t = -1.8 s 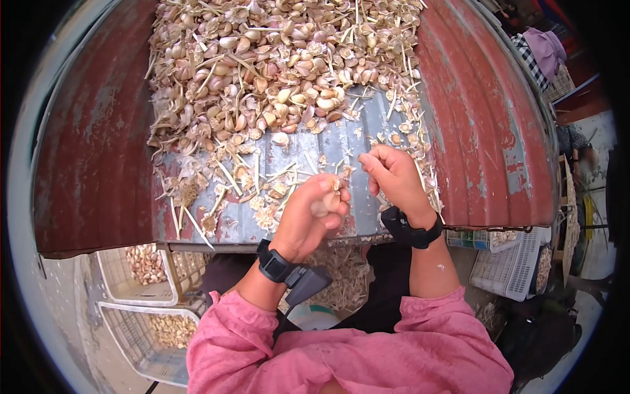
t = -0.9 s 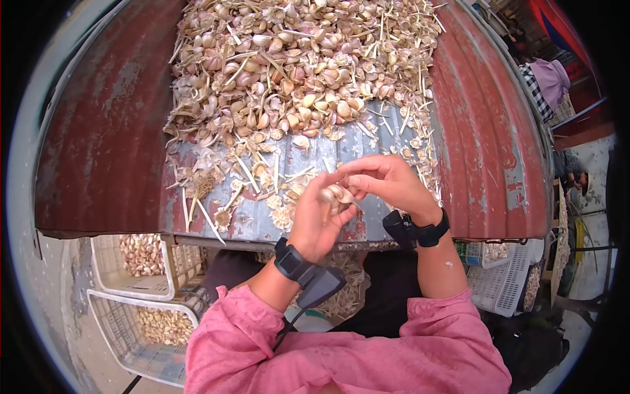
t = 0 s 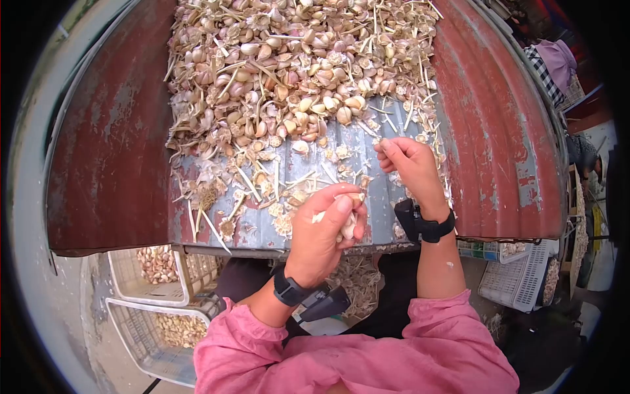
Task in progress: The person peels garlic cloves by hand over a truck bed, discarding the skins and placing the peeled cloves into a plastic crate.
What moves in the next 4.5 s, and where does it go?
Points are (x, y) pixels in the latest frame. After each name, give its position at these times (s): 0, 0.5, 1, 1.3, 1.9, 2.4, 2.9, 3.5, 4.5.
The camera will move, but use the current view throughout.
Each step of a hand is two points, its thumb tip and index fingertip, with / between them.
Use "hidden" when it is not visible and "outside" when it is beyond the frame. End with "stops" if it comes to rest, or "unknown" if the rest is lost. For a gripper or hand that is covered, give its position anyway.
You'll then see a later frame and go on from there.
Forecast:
handful of garlic cloves: (346, 219) outside outside hidden hidden hidden hidden hidden hidden
handful of garlic cloves: hidden hidden hidden hidden hidden (295, 186) (300, 195) (311, 194) (301, 187)
brownish garlic clove: hidden hidden hidden hidden hidden hidden hidden (361, 192) (434, 268)
left hand: (345, 201)/(358, 189) outside outside (115, 277)/(132, 275) (335, 185)/(341, 190) (286, 173)/(296, 170) (285, 180)/(301, 175) (303, 174)/(317, 172) (298, 170)/(304, 162)
right hand: (385, 144)/(378, 150) (357, 152)/(354, 155) (322, 172)/(309, 164) (330, 200)/(319, 187) (360, 200)/(361, 192) (328, 146)/(323, 140) (295, 158)/(294, 151) (371, 181)/(357, 170) (440, 266)/(435, 269)

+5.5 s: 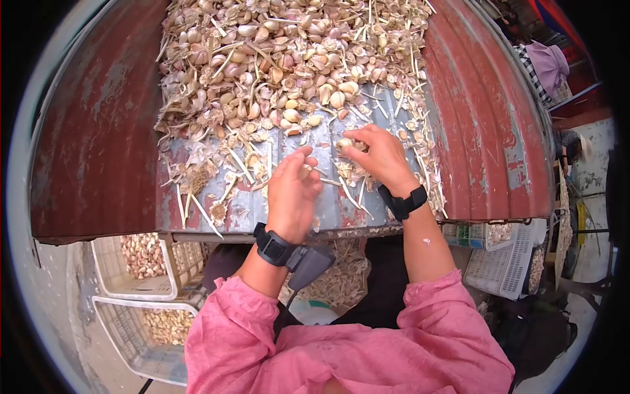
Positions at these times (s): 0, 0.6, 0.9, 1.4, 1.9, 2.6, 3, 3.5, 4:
handful of garlic cloves: (306, 169) hidden hidden hidden (345, 183) hidden hidden hidden (302, 172)
pale garlic clove: (345, 144) (346, 155) (350, 161) (339, 164) (361, 179) hidden hidden hidden hidden
left hand: (299, 154)/(307, 149) (347, 167)/(340, 145) (350, 168)/(347, 154) (341, 164)/(345, 159) (359, 178)/(357, 170) (308, 157)/(315, 149) (297, 155)/(304, 147) (274, 156)/(284, 150) (295, 159)/(304, 152)
right hand: (350, 152)/(351, 136) (360, 158)/(348, 149) (360, 161)/(353, 147) (371, 155)/(367, 151) (364, 158)/(354, 153) (330, 128)/(332, 121) (353, 94)/(350, 104) (284, 164)/(276, 162) (351, 155)/(349, 151)

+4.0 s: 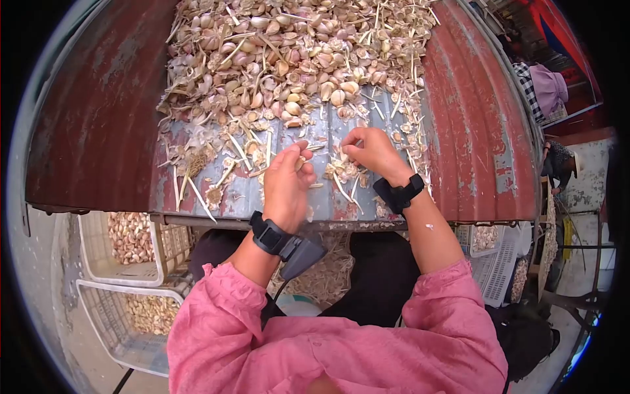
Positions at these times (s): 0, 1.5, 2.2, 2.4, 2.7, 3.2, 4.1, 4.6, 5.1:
handful of garlic cloves: (300, 162) (376, 284) (355, 361) (346, 293) (336, 225) (327, 169) (342, 171) (384, 301) (366, 364)
garlic clove with brown skin: hidden hidden (332, 150) (344, 148) (351, 147) (349, 159) hidden hidden hidden
left hand: (295, 148)/(304, 143) (377, 310)/(401, 282) outside outside/(418, 389) (320, 152)/(328, 154) (347, 169)/(343, 164) (345, 164)/(353, 173) (397, 346)/(418, 319) outside
right hand: (347, 151)/(345, 147) (325, 118)/(319, 110) (341, 147)/(330, 141) (353, 146)/(342, 139) (361, 147)/(350, 135) (358, 163)/(354, 150) (359, 154)/(355, 164) (351, 113)/(342, 107) (369, 146)/(360, 138)

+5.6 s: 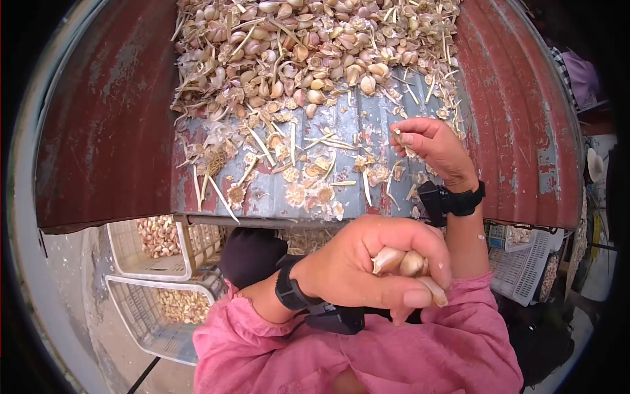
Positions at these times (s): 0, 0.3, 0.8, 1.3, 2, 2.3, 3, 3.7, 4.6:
handful of garlic cloves: (406, 266) (333, 148) (366, 173) (355, 178) (322, 167) (323, 175) hidden hidden (409, 375)
pinkish garlic clove: (402, 141) (441, 189) (404, 197) (365, 205) (348, 133) hidden hidden hidden hidden
left hand: (423, 300)/(437, 279) (334, 143)/(335, 134) (363, 160)/(367, 150) (336, 150)/(366, 148) (304, 152)/(318, 149) (305, 151)/(319, 151) (346, 147)/(351, 148) (353, 148)/(362, 154) outside
right hand: (404, 137)/(394, 130) (447, 206)/(432, 177) (488, 384)/(486, 371) (382, 211)/(377, 195) (353, 129)/(343, 124) (332, 106)/(329, 96) (364, 158)/(359, 139) (371, 148)/(371, 164) (377, 138)/(371, 136)

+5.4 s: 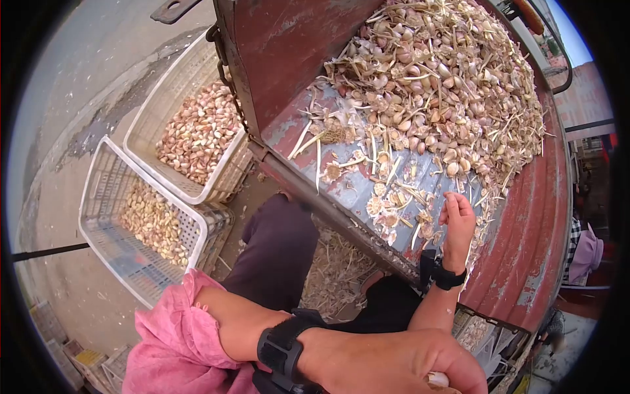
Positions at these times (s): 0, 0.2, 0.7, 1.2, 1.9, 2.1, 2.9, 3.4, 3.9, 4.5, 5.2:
handful of garlic cloves: (438, 379) (405, 381) hidden hidden hidden hidden hidden hidden hidden hidden hidden
small garlic clove: hidden hidden (422, 187) (450, 222) hidden hidden hidden hidden hidden hidden hidden
garlic clove cluster: hidden hidden hidden hidden hidden hidden (445, 212) (446, 227) (443, 211) (441, 212) hidden
left hand: outside outside (141, 107)/(156, 128) (448, 211)/(450, 225) (439, 202)/(446, 212) (421, 184)/(429, 190) (444, 208)/(440, 208) (444, 219)/(441, 222) (439, 202)/(440, 205) (442, 206)/(447, 213) (415, 184)/(421, 191)
right hand: (451, 196)/(445, 194) (441, 169)/(437, 166) (424, 192)/(425, 181) (447, 231)/(454, 216) (457, 223)/(450, 227) (464, 187)/(462, 180) (448, 220)/(449, 203) (448, 232)/(452, 226) (447, 217)/(444, 227) (471, 216)/(468, 206) (441, 190)/(434, 190)

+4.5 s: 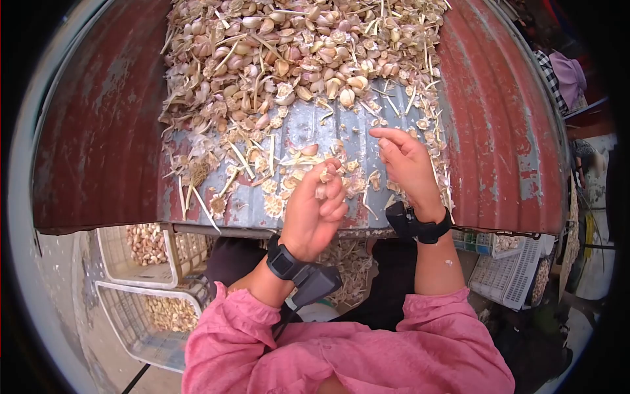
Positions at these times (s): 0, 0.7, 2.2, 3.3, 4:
left hand: (322, 166)/(334, 170) (282, 165)/(294, 166) (294, 164)/(307, 163) (271, 161)/(279, 152) (266, 154)/(277, 148)
right hand: (384, 142)/(375, 132) (321, 144)/(318, 147) (343, 135)/(328, 131) (269, 117)/(270, 113) (291, 99)/(291, 90)

